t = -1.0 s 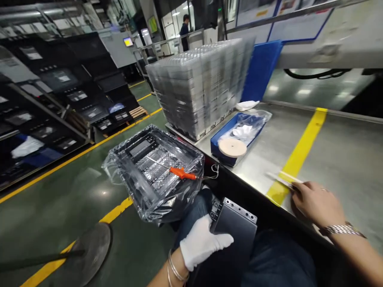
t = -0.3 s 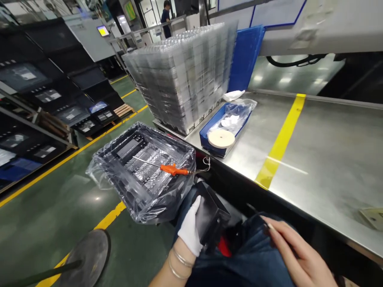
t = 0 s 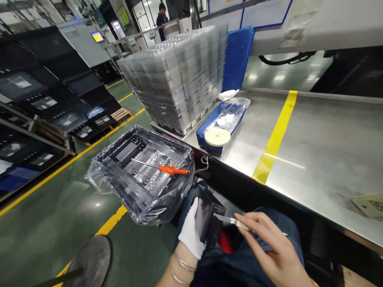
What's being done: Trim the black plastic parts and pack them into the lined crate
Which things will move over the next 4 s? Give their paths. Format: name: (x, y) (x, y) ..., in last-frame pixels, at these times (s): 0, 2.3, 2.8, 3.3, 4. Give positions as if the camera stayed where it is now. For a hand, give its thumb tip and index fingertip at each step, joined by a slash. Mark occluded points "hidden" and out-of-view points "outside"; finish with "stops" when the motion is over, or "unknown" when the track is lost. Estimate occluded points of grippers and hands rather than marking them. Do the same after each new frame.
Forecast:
black plastic housing part: (208, 217) hidden hidden (228, 262) (227, 265)
slim white-handled trimming knife: (238, 224) (254, 214) (248, 216) (244, 250) (242, 238)
right hand: (244, 231)/(234, 218) (246, 219)/(250, 215) (245, 219)/(241, 217) (260, 254)/(240, 245) (253, 245)/(237, 234)

